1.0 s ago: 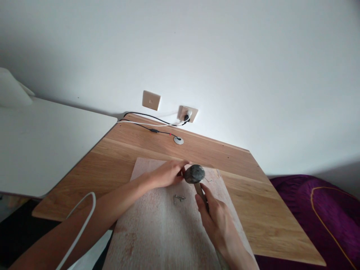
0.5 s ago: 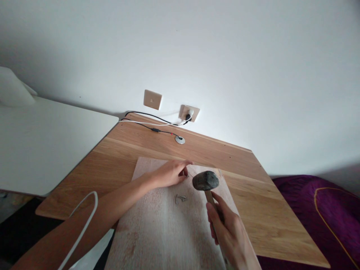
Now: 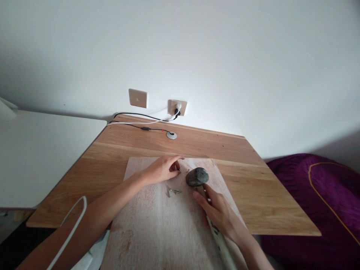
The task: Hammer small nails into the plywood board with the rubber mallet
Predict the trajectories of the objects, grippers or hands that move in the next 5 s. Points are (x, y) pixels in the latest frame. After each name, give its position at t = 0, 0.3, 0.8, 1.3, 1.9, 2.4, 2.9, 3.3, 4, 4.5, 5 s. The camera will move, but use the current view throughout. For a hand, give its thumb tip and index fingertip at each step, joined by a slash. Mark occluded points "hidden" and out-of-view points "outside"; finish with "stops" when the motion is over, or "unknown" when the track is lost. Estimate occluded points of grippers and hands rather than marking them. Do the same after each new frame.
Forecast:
small metal nail: hidden hidden hidden hidden hidden (177, 185) (175, 182) (174, 177) (174, 180) (176, 184) (175, 184)
left hand: (177, 172)/(185, 160) (178, 171)/(185, 161) (179, 170)/(185, 163) (174, 196)/(176, 193) (172, 191)/(178, 192) (172, 187)/(177, 189) (171, 185)/(173, 186) (172, 180)/(175, 182) (173, 181)/(173, 187) (171, 186)/(173, 189) (169, 185)/(175, 189)
right hand: (194, 192)/(197, 200) (196, 187)/(199, 197) (198, 186)/(202, 199) (197, 186)/(202, 199) (196, 186)/(201, 199) (197, 186)/(201, 199) (197, 186)/(203, 199) (197, 186)/(202, 199) (197, 186)/(202, 199) (204, 200)/(200, 185) (207, 202)/(200, 187)

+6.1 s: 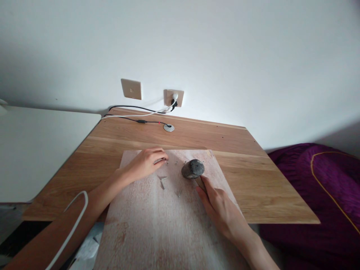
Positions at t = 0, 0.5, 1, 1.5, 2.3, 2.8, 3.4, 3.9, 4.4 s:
rubber mallet with dark head: (193, 170) (193, 170) (193, 170) (193, 170) (177, 156) (175, 158) (174, 158) (181, 156) (182, 157)
left hand: (165, 160)/(167, 162) (163, 161)/(168, 165) (166, 161)/(170, 165) (168, 163)/(171, 164) (164, 164)/(173, 156) (164, 165)/(173, 156) (164, 163)/(174, 156) (165, 164)/(175, 155) (167, 163)/(172, 153)
right hand: (199, 189)/(195, 179) (200, 188)/(195, 180) (199, 188)/(195, 179) (199, 189)/(195, 178) (182, 174)/(178, 167) (182, 176)/(177, 170) (181, 176)/(177, 169) (184, 175)/(182, 168) (188, 175)/(184, 168)

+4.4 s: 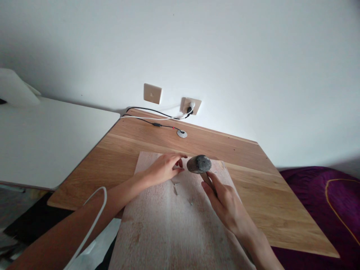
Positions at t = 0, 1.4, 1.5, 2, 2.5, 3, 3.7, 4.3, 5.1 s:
rubber mallet with dark head: (199, 165) (196, 163) (191, 166) (195, 170) (204, 179) (203, 178) (203, 178) (203, 179) (200, 169)
small metal nail: (177, 183) (177, 183) (177, 183) (177, 183) (176, 173) (175, 165) (179, 163) (177, 166) (177, 166)
left hand: (181, 169)/(187, 159) (178, 169)/(188, 165) (177, 167)/(188, 164) (178, 168)/(189, 158) (175, 184)/(177, 185) (170, 166)/(177, 167) (174, 165)/(182, 167) (176, 168)/(176, 169) (174, 168)/(177, 171)
right hand: (204, 183)/(199, 176) (200, 183)/(195, 176) (198, 185)/(193, 178) (200, 189)/(196, 181) (209, 197)/(204, 190) (210, 198)/(205, 189) (210, 197)/(205, 188) (209, 198)/(205, 190) (204, 189)/(200, 184)

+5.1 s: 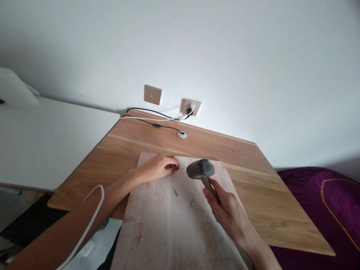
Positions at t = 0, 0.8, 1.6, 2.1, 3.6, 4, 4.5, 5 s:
rubber mallet with dark head: (201, 170) (188, 162) (186, 166) (189, 164) (186, 166) (186, 168) (190, 165) (186, 165)
left hand: (174, 168)/(178, 172) (173, 169)/(183, 160) stops
right hand: (205, 189)/(200, 185) (193, 181)/(188, 173) (192, 184)/(186, 178) (194, 183)/(189, 176) (192, 185)/(187, 177) (193, 186)/(188, 179) (194, 185)/(190, 178) (191, 185)/(187, 179)

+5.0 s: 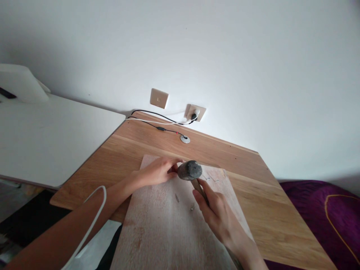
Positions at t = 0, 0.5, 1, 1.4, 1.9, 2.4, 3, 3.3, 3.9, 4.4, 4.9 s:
rubber mallet with dark head: (190, 171) (188, 173) (207, 189) (207, 187) (208, 188) (207, 188) (207, 188) (205, 188) (181, 167) (184, 168) (181, 170)
small metal nail: (191, 208) (191, 208) hidden hidden hidden (173, 169) (172, 170) (173, 172) hidden hidden hidden
left hand: (174, 173)/(186, 166) (173, 173)/(186, 165) (183, 181)/(190, 177) (196, 214)/(194, 217) (199, 221)/(195, 222) (169, 170)/(172, 171) (169, 171)/(170, 174) (170, 172)/(171, 174) (169, 172)/(178, 162) stops
right hand: (195, 192)/(190, 185) (194, 192)/(189, 186) (212, 209)/(207, 202) (213, 207)/(206, 201) (213, 208)/(208, 200) (214, 212)/(212, 199) (214, 210)/(211, 199) (212, 210)/(207, 203) (187, 186)/(183, 183) stops

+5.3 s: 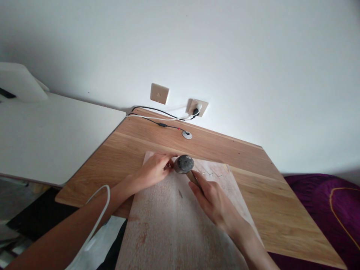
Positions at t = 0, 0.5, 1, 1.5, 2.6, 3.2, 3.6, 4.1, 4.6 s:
rubber mallet with dark head: (184, 164) (187, 162) (185, 167) (204, 184) (201, 185) (176, 161) (176, 163) (177, 161) (175, 164)
small metal nail: (181, 194) (181, 194) (181, 194) hidden (166, 166) hidden hidden hidden hidden
left hand: (170, 167)/(181, 158) (170, 167)/(178, 162) (170, 167)/(179, 156) (185, 200)/(185, 205) (166, 167)/(166, 168) (163, 166)/(170, 157) stops
right hand: (192, 184)/(186, 179) (193, 182)/(187, 176) (192, 186)/(186, 181) (211, 206)/(204, 198) (210, 208)/(203, 198) (183, 180)/(179, 178) (184, 182)/(178, 177) stops

